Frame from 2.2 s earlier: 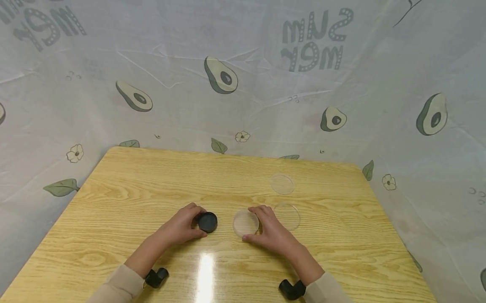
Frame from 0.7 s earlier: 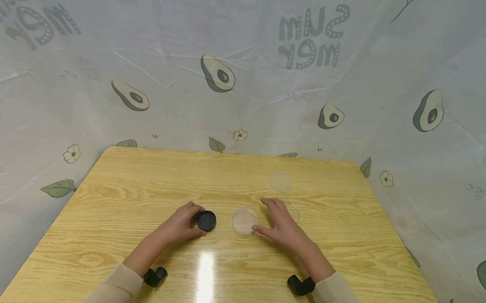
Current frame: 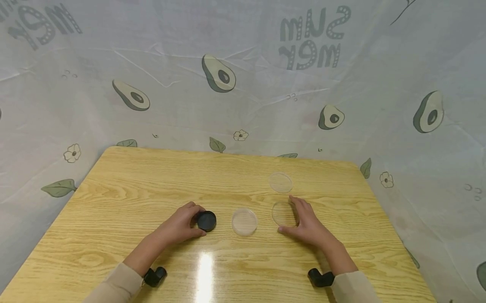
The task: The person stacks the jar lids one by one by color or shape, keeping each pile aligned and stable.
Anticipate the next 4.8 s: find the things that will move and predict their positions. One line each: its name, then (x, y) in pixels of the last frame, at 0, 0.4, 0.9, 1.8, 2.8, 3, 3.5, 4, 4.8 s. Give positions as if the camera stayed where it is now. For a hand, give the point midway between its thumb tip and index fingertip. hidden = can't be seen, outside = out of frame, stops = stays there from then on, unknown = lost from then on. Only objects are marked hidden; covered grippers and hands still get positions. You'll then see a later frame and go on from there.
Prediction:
clear round lid: (286, 214) (286, 214) (286, 214) (286, 214) (287, 218) (287, 218) (288, 223) stops
right hand: (288, 212) (288, 212) (288, 212) (288, 212) (289, 218) (289, 219) (290, 223) stops

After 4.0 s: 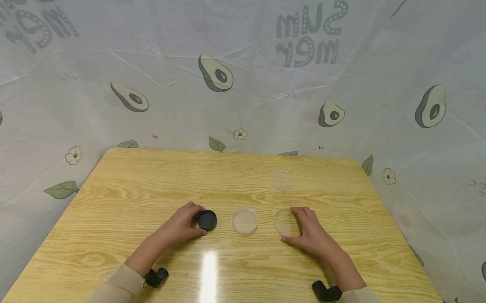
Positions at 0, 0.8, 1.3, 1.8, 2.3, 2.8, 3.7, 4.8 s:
right hand: (290, 222) (291, 223) (291, 223) (293, 217) (297, 211) (300, 197) (294, 184) (288, 181)

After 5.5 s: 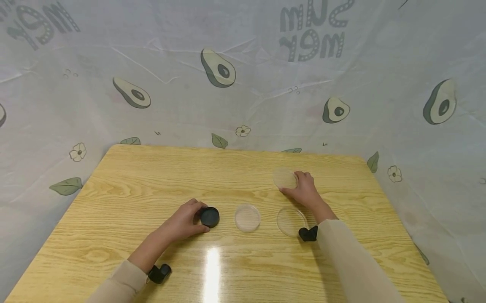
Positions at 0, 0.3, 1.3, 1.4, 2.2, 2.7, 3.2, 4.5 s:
clear round lid: (285, 179) (287, 182) (291, 195) (291, 197) (294, 215) (293, 219) stops
right hand: (292, 180) (293, 183) (298, 196) (298, 199) (302, 215) (299, 221) stops

